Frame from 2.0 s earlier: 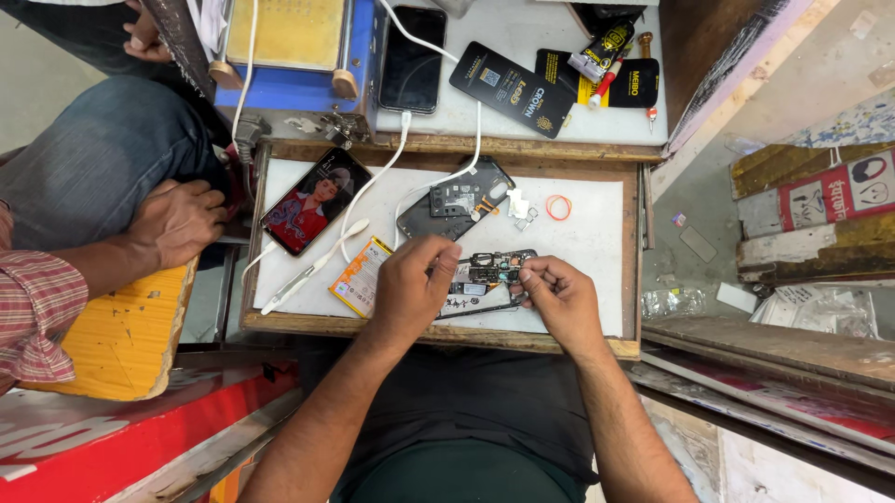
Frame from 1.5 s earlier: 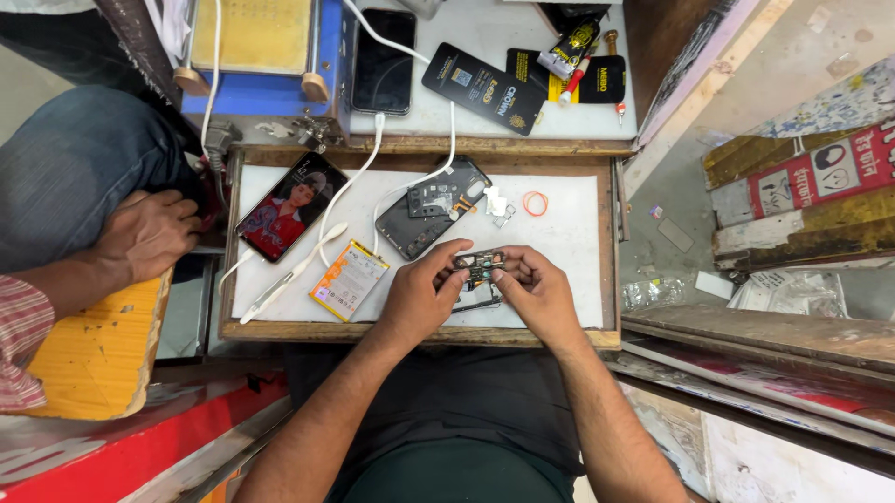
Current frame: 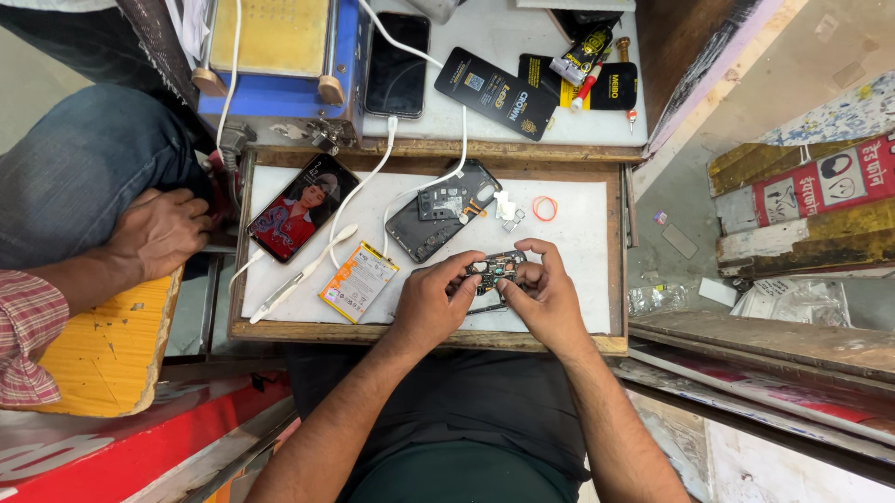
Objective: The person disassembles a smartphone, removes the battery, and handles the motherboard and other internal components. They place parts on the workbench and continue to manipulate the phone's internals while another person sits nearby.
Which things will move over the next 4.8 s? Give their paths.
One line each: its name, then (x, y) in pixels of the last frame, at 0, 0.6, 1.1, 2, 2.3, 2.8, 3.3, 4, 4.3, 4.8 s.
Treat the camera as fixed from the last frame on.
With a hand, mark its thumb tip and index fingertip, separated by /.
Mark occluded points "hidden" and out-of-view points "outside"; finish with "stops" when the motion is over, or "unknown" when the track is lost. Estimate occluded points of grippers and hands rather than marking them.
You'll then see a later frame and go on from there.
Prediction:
phone motherboard: (495, 272) (487, 264) (483, 264) (512, 280) (513, 282) (504, 280) (461, 292) (469, 293) (502, 287) (511, 278)
left hand: (480, 280)/(481, 253) (474, 270)/(475, 244) (476, 279)/(472, 255) (497, 308)/(489, 262) (507, 322)/(501, 256) (496, 317)/(492, 248) (461, 331)/(470, 259) (469, 332)/(481, 257) (495, 320)/(492, 251) (496, 310)/(498, 260)
right hand: (502, 285)/(518, 247) (595, 286)/(638, 242) (642, 277)/(646, 251) (500, 316)/(545, 239) (497, 317)/(542, 242) (519, 315)/(547, 247) (482, 284)/(483, 237) (486, 281)/(486, 244) (531, 272)/(522, 247) (531, 271)/(534, 234)

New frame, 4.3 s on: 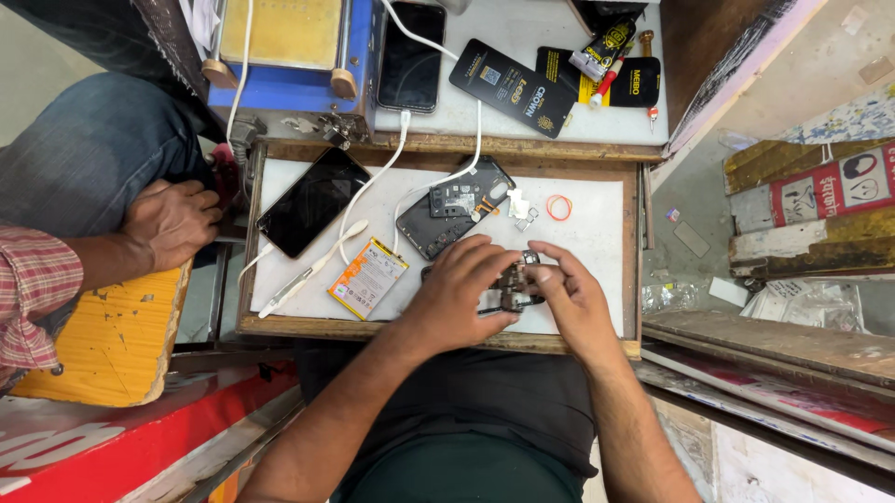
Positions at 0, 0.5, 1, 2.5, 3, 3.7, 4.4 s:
phone motherboard: (512, 286) (521, 277) (512, 281) (489, 272) (482, 273) (493, 273) (512, 276)
small metal shield plate: (519, 204) (519, 204) (519, 204) (508, 213) (456, 250) (387, 299) (387, 299)
left hand: (504, 320)/(503, 251) (505, 309)/(509, 259) (497, 312)/(498, 256) (499, 223)/(493, 213) (409, 278)/(401, 265) (498, 297)/(499, 241) (491, 284)/(495, 270)
right hand: (541, 272)/(533, 246) (541, 270)/(545, 233) (557, 283)/(548, 251) (514, 274)/(503, 259) (553, 276)/(532, 272) (503, 300)/(511, 245) (516, 308)/(517, 246)

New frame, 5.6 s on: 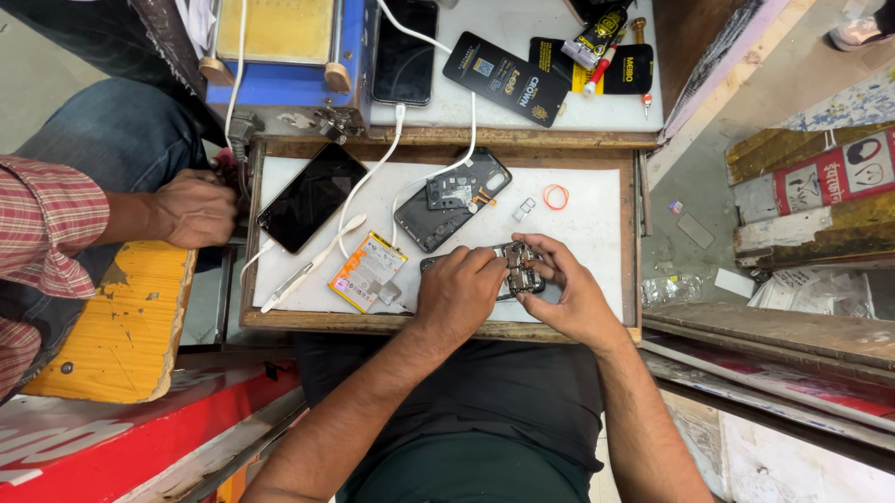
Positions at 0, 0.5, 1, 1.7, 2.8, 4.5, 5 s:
phone motherboard: (520, 268) (518, 267) (520, 268) (519, 267) (582, 270) stops
opened phone chassis: (487, 274) (488, 274) (487, 273) (487, 272) (492, 256) stops
left hand: (503, 274)/(498, 266) (502, 275)/(502, 262) (505, 273)/(504, 259) (503, 278)/(502, 263) (272, 180)/(265, 202) (444, 319)/(453, 310) (443, 320)/(452, 311)
right hand: (519, 298)/(526, 238) (517, 298)/(521, 239) (519, 298)/(523, 238) (517, 297)/(521, 240) (577, 300)/(592, 236) outside outside

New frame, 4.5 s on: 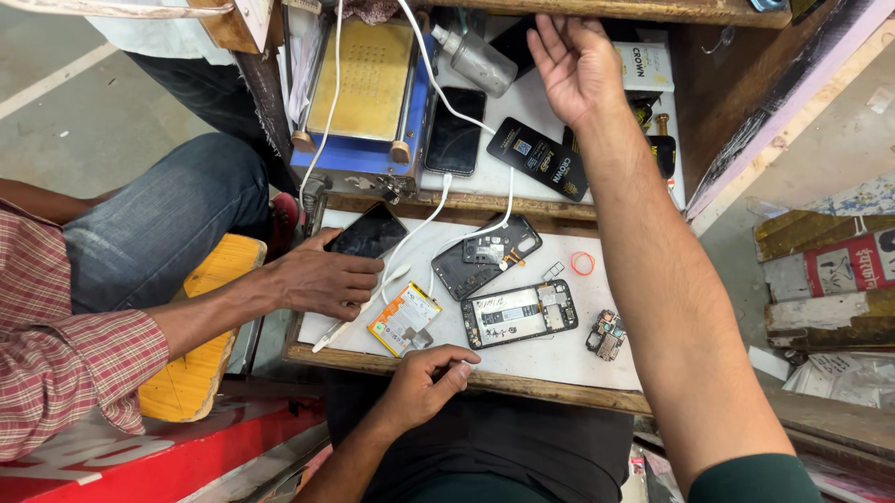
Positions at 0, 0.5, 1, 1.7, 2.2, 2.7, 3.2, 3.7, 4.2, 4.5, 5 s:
phone motherboard: (606, 335) (606, 335) (606, 335) (606, 335) (606, 335) (606, 335) (606, 335) (606, 335) (601, 334) (595, 355) (545, 372)
small thin white strip: (467, 365) (469, 366) (470, 366) (466, 369) (469, 369) (481, 376) (494, 382) (508, 390) (498, 372) (509, 381) (520, 389)
left hand: (467, 371)/(477, 363) (467, 372)/(475, 364) (467, 371)/(476, 364) (464, 370)/(475, 364) (463, 370)/(473, 363) (467, 362)/(477, 355) (501, 386)/(504, 379) (503, 389)/(502, 381) (496, 371)/(494, 372) (509, 381)/(508, 381) (511, 391)/(512, 386)
right hand: outside outside outside outside outside (551, 73)/(548, 78) (511, 394)/(523, 377) (514, 398)/(519, 392) (593, 360)/(614, 307) (610, 343)/(607, 327) (589, 379)/(564, 347)

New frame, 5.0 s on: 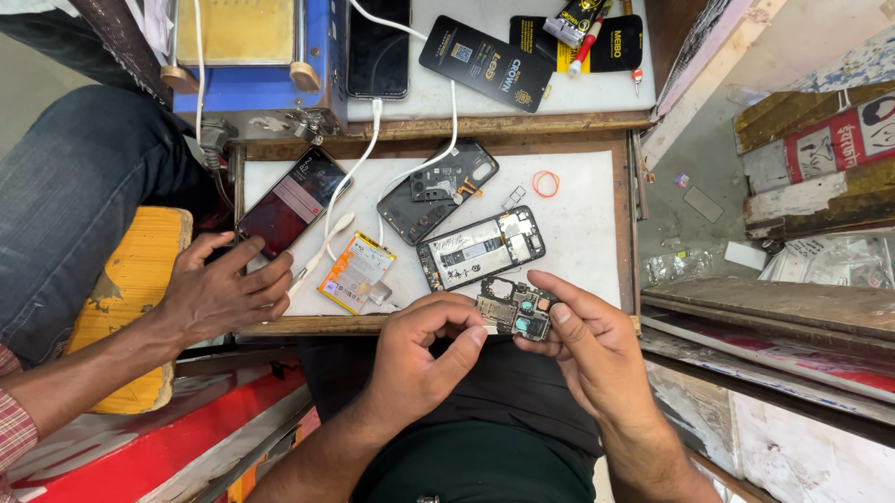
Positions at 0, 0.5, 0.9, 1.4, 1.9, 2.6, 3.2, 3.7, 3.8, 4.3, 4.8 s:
phone motherboard: (515, 309) (512, 311) (512, 317) (512, 320) (506, 309) (509, 306) (507, 304) (502, 294) stops
left hand: (480, 333)/(481, 328) (478, 341)/(477, 334) (480, 346)/(478, 339) (481, 349)/(478, 340) (494, 338)/(487, 323) (498, 332)/(492, 317) (495, 326)/(490, 313) (499, 320)/(490, 302) (500, 319)/(491, 300) (501, 310)/(479, 291) (502, 308)/(494, 273)
right hand: (561, 309)/(534, 278) (560, 308)/(530, 279) (561, 318)/(533, 287) (562, 320)/(535, 290) (550, 314)/(529, 279) (547, 318)/(530, 273) (547, 319)/(529, 273) (535, 319)/(524, 269) (533, 319)/(525, 269) (530, 315)/(524, 265) (521, 313)/(522, 262)

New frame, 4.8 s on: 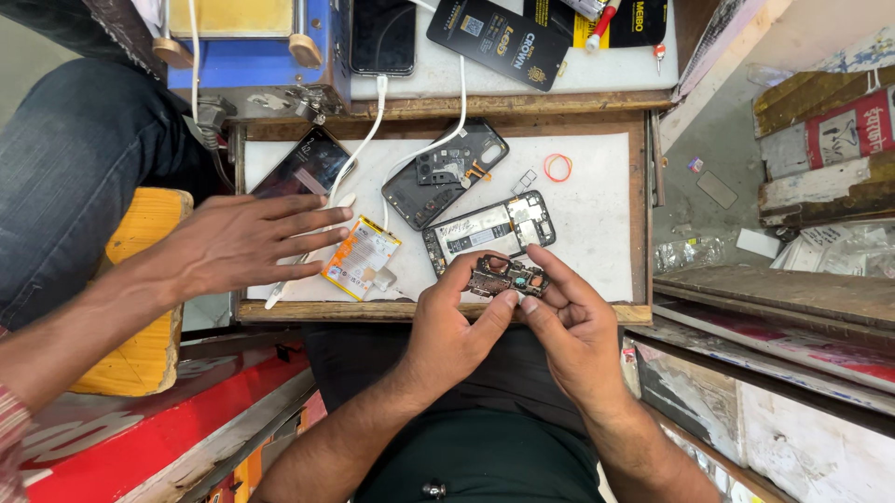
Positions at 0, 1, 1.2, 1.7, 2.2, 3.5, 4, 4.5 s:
phone motherboard: (508, 278) (514, 269) (515, 268) (514, 261) (524, 273) (521, 256) (516, 267) (524, 267)
small metal shield plate: (383, 279) (383, 279) (383, 279) (383, 279) (383, 279) (473, 288) hidden hidden
left hand: (510, 297)/(502, 261) (515, 290)/(510, 251) (513, 287)/(508, 244) (507, 270)/(509, 249) (510, 277)/(514, 263) (452, 289)/(459, 270) (505, 270)/(504, 259) (512, 262)/(514, 250)
right hand: (528, 302)/(531, 249) (531, 292)/(535, 244) (533, 288)/(533, 244) (529, 276)/(542, 224) (533, 287)/(543, 235) (551, 255)/(535, 233) (538, 262)/(521, 239) (528, 272)/(518, 238)

